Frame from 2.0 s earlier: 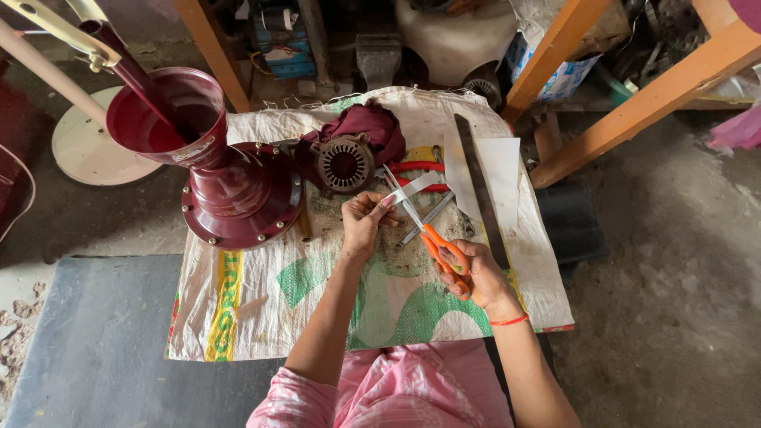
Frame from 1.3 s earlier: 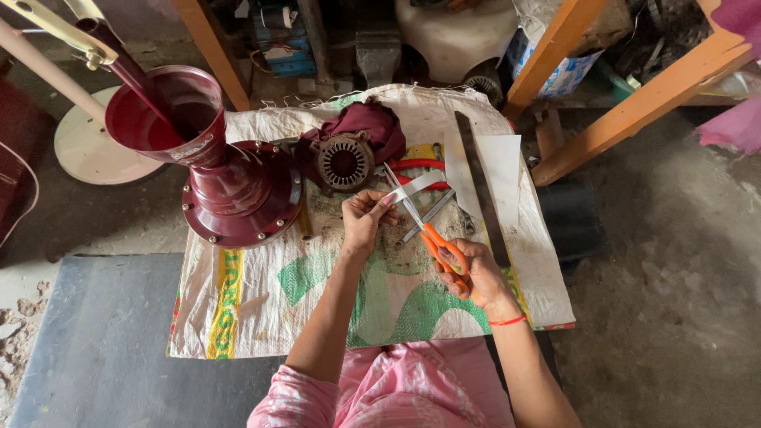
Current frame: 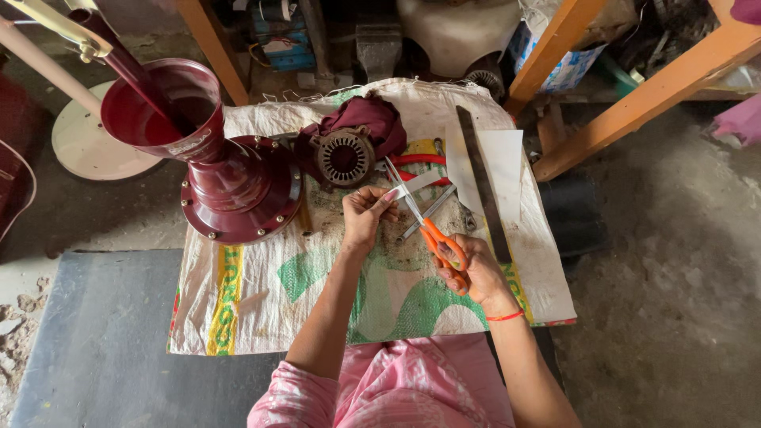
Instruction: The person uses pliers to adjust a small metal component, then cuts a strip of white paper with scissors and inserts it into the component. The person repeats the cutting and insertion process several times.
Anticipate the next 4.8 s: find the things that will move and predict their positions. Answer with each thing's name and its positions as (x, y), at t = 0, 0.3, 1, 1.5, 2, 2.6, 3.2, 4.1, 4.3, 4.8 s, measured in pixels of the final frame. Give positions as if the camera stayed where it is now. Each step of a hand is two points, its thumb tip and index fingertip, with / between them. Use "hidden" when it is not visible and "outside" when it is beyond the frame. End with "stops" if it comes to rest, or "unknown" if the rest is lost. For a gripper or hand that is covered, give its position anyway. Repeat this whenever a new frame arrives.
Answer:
orange-handled scissors: (427, 225) (427, 225) (425, 226) (425, 228) (438, 219) (463, 190) (473, 190) stops
left hand: (390, 193)/(390, 194) (390, 193)/(390, 194) (390, 193)/(390, 195) (392, 195)/(391, 196) (388, 191)/(389, 195) (397, 192)/(392, 200) (396, 192)/(397, 190) (351, 126)/(344, 121) (363, 132)/(354, 125) (362, 129)/(350, 123)
right hand: (444, 242)/(440, 251) (444, 243)/(442, 252) (437, 251)/(439, 253) (434, 255)/(437, 254) (448, 244)/(450, 242) (456, 208)/(468, 198) (420, 196)/(420, 190) stops

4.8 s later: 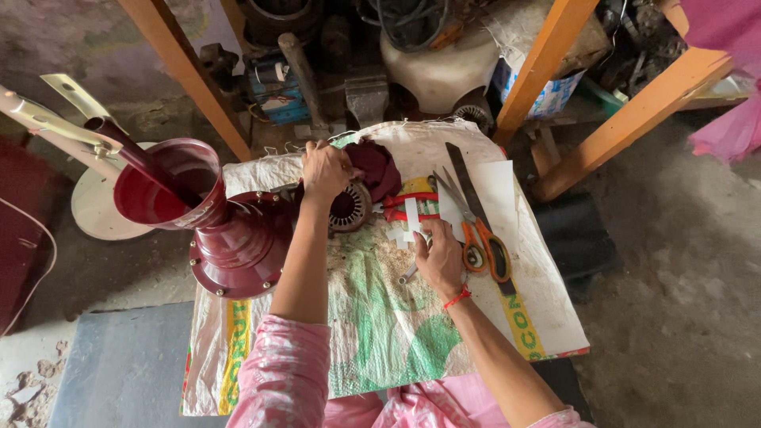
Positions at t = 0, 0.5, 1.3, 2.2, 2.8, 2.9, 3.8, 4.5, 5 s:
round slotted metal stator: (345, 203) (347, 206) (353, 217) (362, 214) stops
small white paper piece: (410, 237) (409, 239) (412, 239) (412, 237) (409, 236) (407, 235) (395, 204) stops
left hand: (360, 173)/(349, 167) (367, 176)/(353, 172) (372, 200)/(367, 206) (382, 185)/(367, 200) (384, 186)/(381, 192) (384, 185)/(381, 192) (394, 201)/(390, 198) (393, 201)/(388, 204) (392, 203)/(386, 203)
right hand: (417, 234)/(425, 226) (418, 235)/(422, 226) (423, 236)/(424, 231) (412, 240)/(417, 234) (409, 241)/(414, 232) (410, 240)/(412, 234) (405, 203)/(403, 199) (392, 214)/(401, 198) (391, 213)/(399, 202)

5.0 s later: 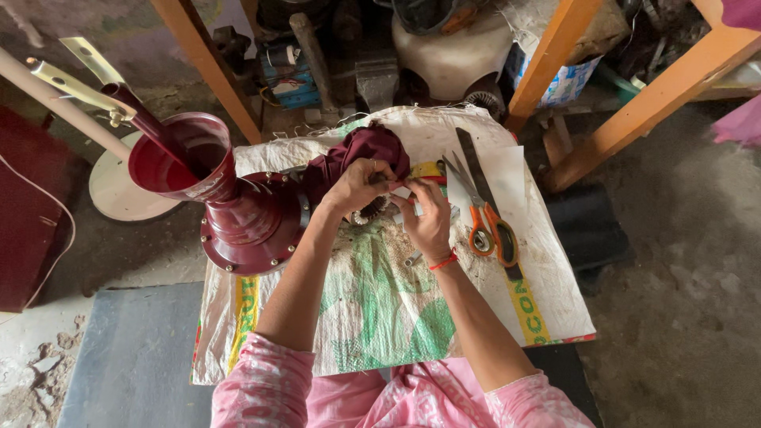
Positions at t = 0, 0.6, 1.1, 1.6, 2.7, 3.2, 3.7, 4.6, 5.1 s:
small white paper piece: (401, 190) (399, 191) (397, 191) (395, 190) (398, 190) (401, 192) (399, 196) (384, 208) (382, 212)
left hand: (397, 186)/(392, 186) (394, 188)/(393, 185) (394, 187)/(393, 184) (391, 188)/(392, 183) (389, 193)/(399, 183) (394, 193)/(397, 186) (393, 193)/(396, 187) (389, 162)/(401, 153) (387, 170)/(395, 164)
right hand: (397, 196)/(404, 185) (397, 195)/(403, 188) (397, 195)/(400, 189) (397, 195)/(399, 193) (410, 194)/(407, 195) (406, 195)/(404, 196) (391, 202)/(396, 197) (392, 211)/(392, 218) (391, 212)/(395, 222)

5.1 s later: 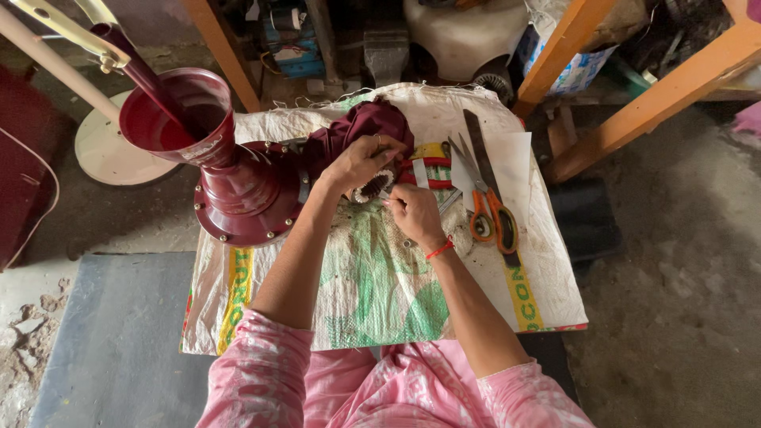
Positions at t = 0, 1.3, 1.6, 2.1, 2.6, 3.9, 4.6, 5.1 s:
right hand: (395, 195)/(398, 205) (382, 194)/(389, 201) (377, 197)/(387, 201) (389, 198)/(390, 200) (388, 196)/(387, 199) (390, 194)/(397, 198) (382, 197)/(391, 196) (383, 195)/(392, 193)

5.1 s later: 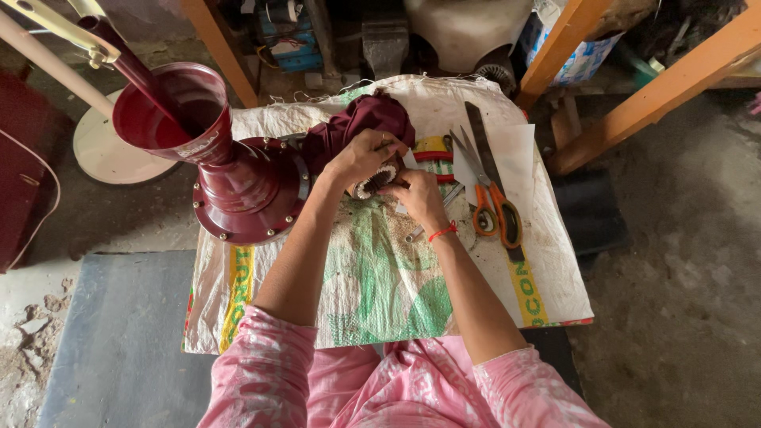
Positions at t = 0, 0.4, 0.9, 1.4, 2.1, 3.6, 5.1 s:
small white paper piece: (401, 208) (401, 208) (401, 208) (401, 208) (401, 208) (411, 182) (407, 164)
left hand: (395, 146)/(405, 152) (396, 147)/(405, 151) (393, 146)/(404, 146) (389, 140)/(391, 135) (392, 143)/(389, 151) (400, 151)/(404, 149) (406, 162)/(399, 163)
right hand: (382, 189)/(392, 187) (382, 189)/(392, 188) (430, 167)/(427, 175) (407, 181)/(410, 180) (420, 176)/(418, 177) (416, 177)/(415, 174) (402, 173)/(411, 162)

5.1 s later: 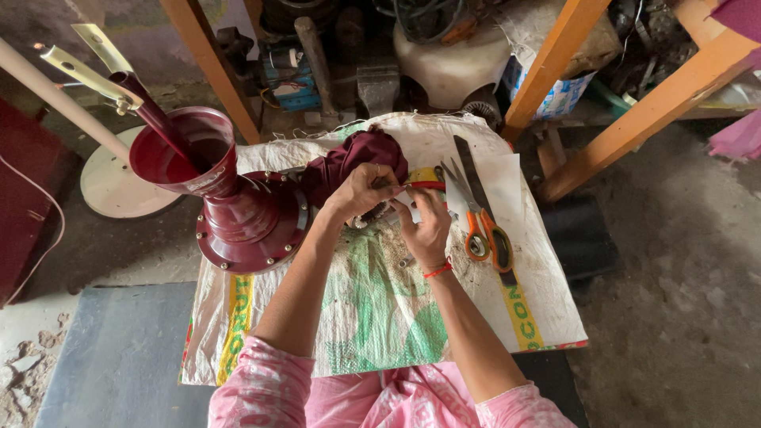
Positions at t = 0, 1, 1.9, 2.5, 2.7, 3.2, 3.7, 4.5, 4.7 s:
small white paper piece: (402, 194) (399, 197) (381, 219) stops
left hand: (401, 191)/(395, 192) (402, 193)/(399, 190) (394, 178)/(402, 177) stops
right hand: (397, 202)/(406, 191) (400, 198)/(401, 199) (390, 220)/(388, 224) (385, 220)/(387, 223) (385, 220)/(387, 223) (380, 219)/(381, 219) (374, 219)/(382, 223) (383, 227)/(384, 228) (381, 227)/(383, 229)

